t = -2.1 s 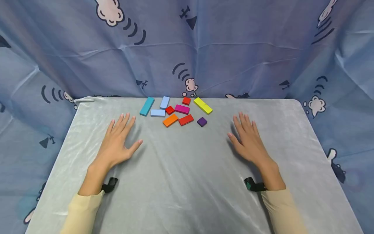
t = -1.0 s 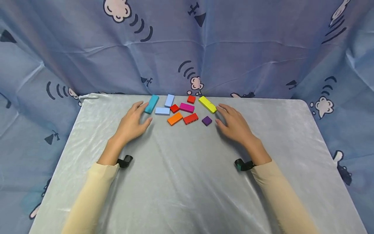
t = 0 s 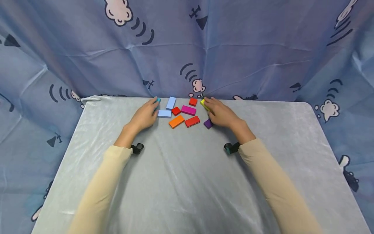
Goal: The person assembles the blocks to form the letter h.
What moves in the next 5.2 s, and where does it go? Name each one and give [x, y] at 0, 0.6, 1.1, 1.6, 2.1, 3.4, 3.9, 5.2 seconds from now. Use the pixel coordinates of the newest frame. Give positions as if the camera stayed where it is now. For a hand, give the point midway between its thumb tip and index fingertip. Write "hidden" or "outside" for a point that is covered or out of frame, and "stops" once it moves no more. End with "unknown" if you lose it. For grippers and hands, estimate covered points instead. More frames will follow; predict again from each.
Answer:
long teal block: [158, 101] [154, 108] [150, 117] [149, 124] [149, 132] [157, 172] [162, 182] [165, 186]
long yellow block: [205, 105] [209, 108] [211, 109] [213, 113] [214, 114] [216, 116] [198, 127] [171, 151]
left hand: [165, 106] [163, 112] [160, 118] [159, 124] [159, 130] [168, 172] [174, 182] [175, 189]
right hand: [212, 107] [215, 109] [216, 111] [218, 114] [220, 115] [221, 117] [203, 128] [176, 151]

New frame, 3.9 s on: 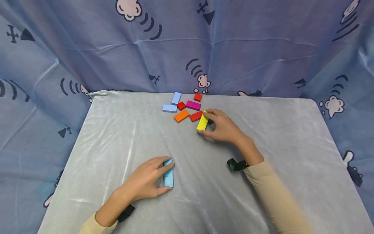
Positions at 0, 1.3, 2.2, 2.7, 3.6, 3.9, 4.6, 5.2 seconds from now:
long yellow block: [203, 122] [177, 144] [175, 148] stops
left hand: [180, 174] [180, 181] [180, 182] [179, 182] [179, 182] [179, 182] [182, 163] [182, 158]
right hand: [208, 123] [181, 145] [179, 151] [179, 149] [179, 150] [179, 150] [184, 142] unknown

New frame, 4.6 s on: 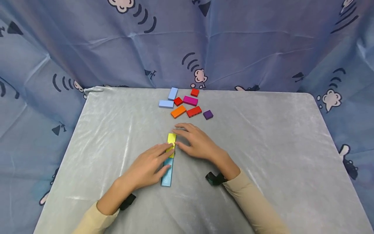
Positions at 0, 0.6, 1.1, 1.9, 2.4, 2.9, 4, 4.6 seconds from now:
orange block: [178, 112] [178, 112] [178, 112] [178, 112] [176, 113] [175, 113] [173, 125] [172, 127]

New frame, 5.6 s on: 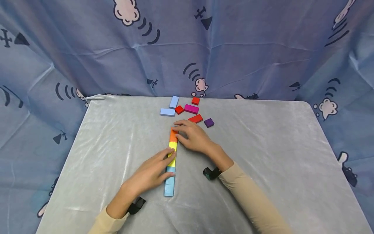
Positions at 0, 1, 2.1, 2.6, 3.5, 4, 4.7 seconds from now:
long red block: [196, 119] [191, 121] [178, 120] [175, 120] stops
right hand: [181, 132] [195, 119] [183, 120] [180, 121] stops

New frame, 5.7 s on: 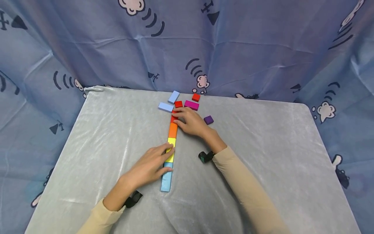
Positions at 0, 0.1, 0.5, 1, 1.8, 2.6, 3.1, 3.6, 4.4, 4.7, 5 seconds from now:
light blue block: [165, 107] [165, 107] [165, 107] [165, 107] [162, 110] [160, 111] [170, 116] [186, 137] [203, 173] [206, 179] [203, 183]
right hand: [179, 118] [179, 118] [179, 117] [172, 109] [166, 111] [164, 111] [175, 118] [190, 139] [205, 174] [209, 179] [206, 183]

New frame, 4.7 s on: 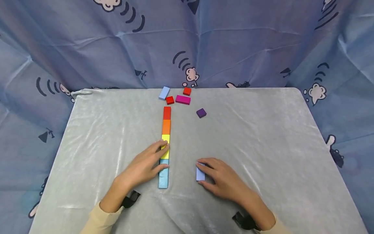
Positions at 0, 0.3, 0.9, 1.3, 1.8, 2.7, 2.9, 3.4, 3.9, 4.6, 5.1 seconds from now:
right hand: [204, 173] [202, 176] [204, 177] [204, 177] [205, 177] [206, 175] [206, 171] [201, 157] [197, 143] [194, 128] [188, 122]

